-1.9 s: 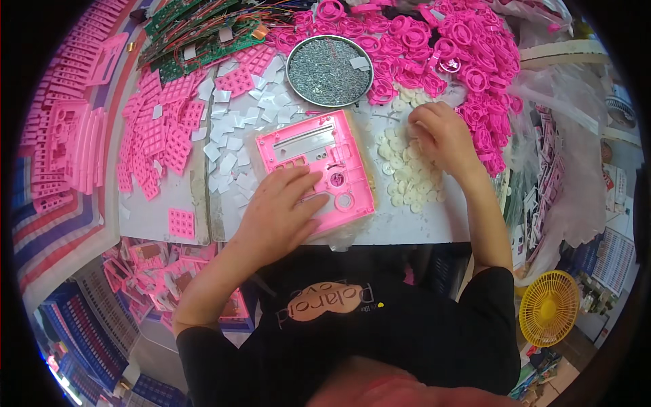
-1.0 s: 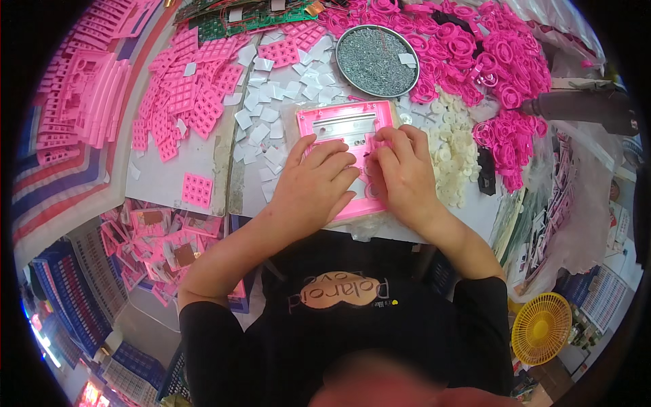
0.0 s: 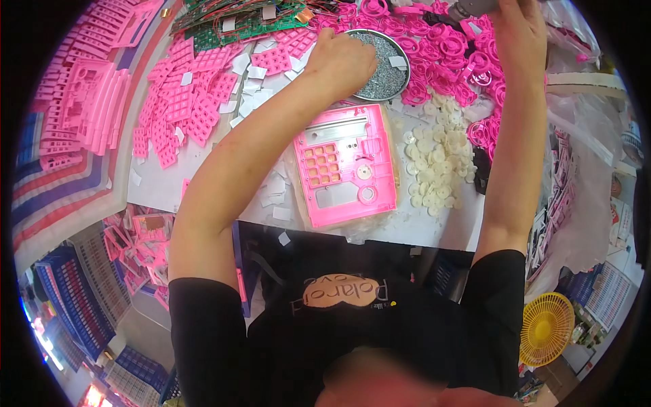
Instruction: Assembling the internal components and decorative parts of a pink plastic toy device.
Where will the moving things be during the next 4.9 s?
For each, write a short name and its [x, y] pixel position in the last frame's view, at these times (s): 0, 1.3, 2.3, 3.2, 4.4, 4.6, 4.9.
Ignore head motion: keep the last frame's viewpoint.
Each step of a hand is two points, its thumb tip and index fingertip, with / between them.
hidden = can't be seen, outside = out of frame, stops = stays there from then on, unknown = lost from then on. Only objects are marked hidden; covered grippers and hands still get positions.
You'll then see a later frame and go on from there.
gray electric screwdriver: [480, 6] [503, 213] [452, 200] [552, 121] stops
left hand: [372, 64]/[360, 64] [372, 200]/[368, 180] [357, 202]/[358, 186] [235, 153]/[244, 143] [201, 16]/[186, 18] [196, 11]/[181, 20] [208, 10]/[194, 12]
right hand: outside [453, 222]/[460, 180] [368, 191]/[389, 177] [362, 176]/[361, 152] [331, 234]/[319, 169] stops

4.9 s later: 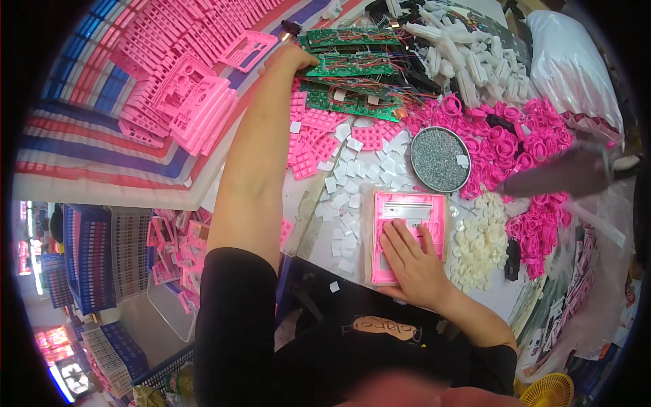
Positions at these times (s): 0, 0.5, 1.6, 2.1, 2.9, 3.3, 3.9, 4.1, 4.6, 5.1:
brown and green circuit board with wires: hidden hidden [253, 11] [384, 169] [360, 199] [369, 216] [363, 221] [404, 265] [404, 295] [396, 238]
left hand: [316, 61]/[301, 57] [307, 61]/[300, 59] [241, 12]/[240, 10] [355, 189]/[371, 182] [349, 208]/[370, 191] [361, 228]/[370, 204] [360, 232]/[368, 215] [389, 268]/[400, 258] [395, 307]/[396, 291] [361, 303]/[373, 275]
right hand: [382, 290]/[386, 237] [384, 286]/[384, 236] [388, 278]/[383, 237] [409, 177]/[387, 164] [390, 224]/[383, 207] [408, 225]/[387, 203] [503, 274]/[507, 246] [460, 319]/[486, 247] [415, 308]/[409, 279] [396, 231]/[398, 219]

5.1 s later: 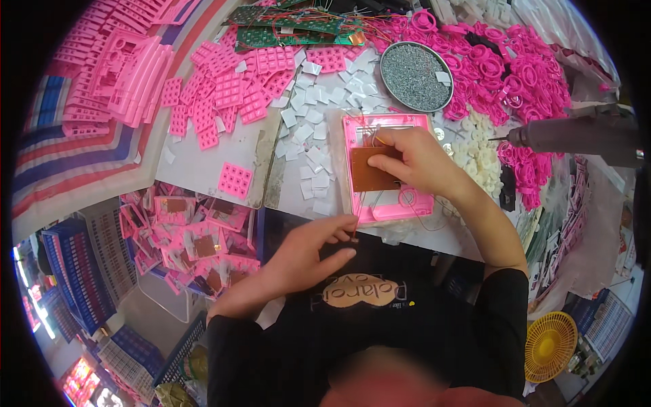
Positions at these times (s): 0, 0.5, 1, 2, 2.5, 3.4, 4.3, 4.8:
gray electric screwdriver: [572, 135] [572, 135] [572, 135] [572, 135] [560, 31] [481, 174] [530, 152] [542, 162]
brown and green circuit board with wires: [374, 169] [372, 164] [374, 157] [376, 163] [378, 164] [365, 157] [375, 166] [375, 166]
left hand: [346, 250]/[354, 216] [365, 215]/[366, 186] [367, 198]/[370, 176] [386, 127]/[377, 123] [368, 178]/[364, 176] [374, 177]/[369, 172] [383, 144]/[380, 134] [421, 63]/[409, 61]
right hand: [374, 161]/[374, 148] [378, 150]/[380, 118] [382, 203]/[376, 167] [381, 201]/[375, 166] [542, 46]/[550, 31] [385, 178]/[393, 129] [445, 144]/[451, 100] [478, 147]/[485, 102]

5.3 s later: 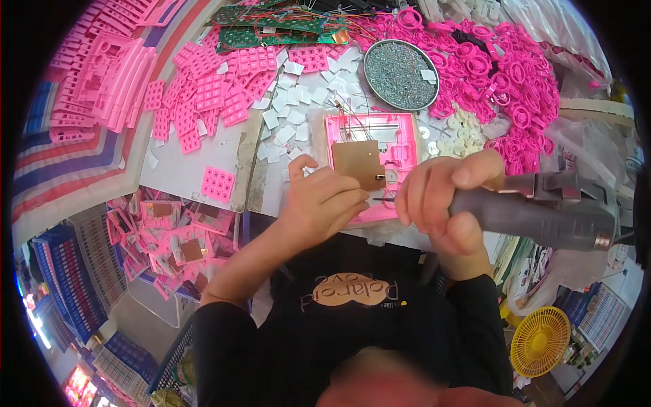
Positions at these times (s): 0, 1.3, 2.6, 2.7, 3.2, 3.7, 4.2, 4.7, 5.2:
gray electric screwdriver: [524, 212] [495, 206] [541, 100] stops
left hand: [359, 206]/[361, 200] [351, 198]/[350, 194] [349, 196]/[350, 190] [349, 195]/[350, 188] [361, 188]/[365, 180] [346, 188]/[349, 173] [348, 194]/[351, 189] [353, 197]/[354, 191] [357, 194]/[355, 192]
right hand: [465, 229]/[463, 163] [385, 217]/[386, 170] [362, 175]/[349, 135] [365, 183]/[351, 162] [377, 180]/[373, 171] [376, 178]/[372, 164] [373, 183]/[370, 167] [371, 186]/[370, 178] [370, 197]/[369, 183]

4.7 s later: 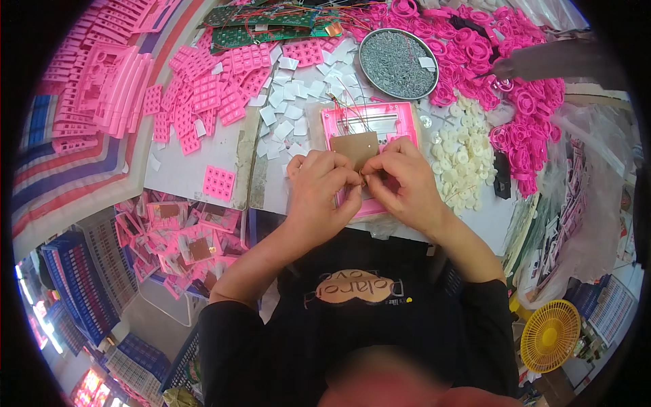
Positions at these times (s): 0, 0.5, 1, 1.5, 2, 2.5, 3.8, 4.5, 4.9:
right hand: [371, 178]/[369, 170] [371, 189]/[369, 176] [376, 189]/[377, 181] [378, 186]/[379, 179] [374, 189]/[377, 182] [376, 190]/[377, 182] [377, 188]/[379, 182] [373, 187]/[374, 176] [372, 187]/[372, 175]

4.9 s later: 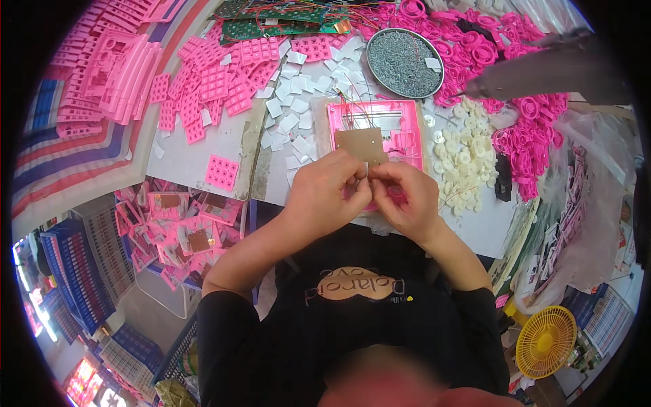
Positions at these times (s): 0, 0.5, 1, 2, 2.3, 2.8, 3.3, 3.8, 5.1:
left hand: [362, 181]/[359, 177] [365, 181]/[363, 178] [357, 175]/[355, 181] [366, 188]/[351, 188] [364, 190]/[352, 185] [354, 185]/[347, 179] [356, 191]/[347, 185] [355, 195]/[346, 192] [337, 180]/[343, 173]
right hand: [374, 182]/[375, 170] [374, 181]/[387, 161] [371, 189]/[377, 182] [390, 193]/[387, 179] [371, 193]/[367, 176] [393, 185]/[393, 175] [376, 206]/[375, 198] [372, 211]/[365, 196] [377, 216]/[363, 196]

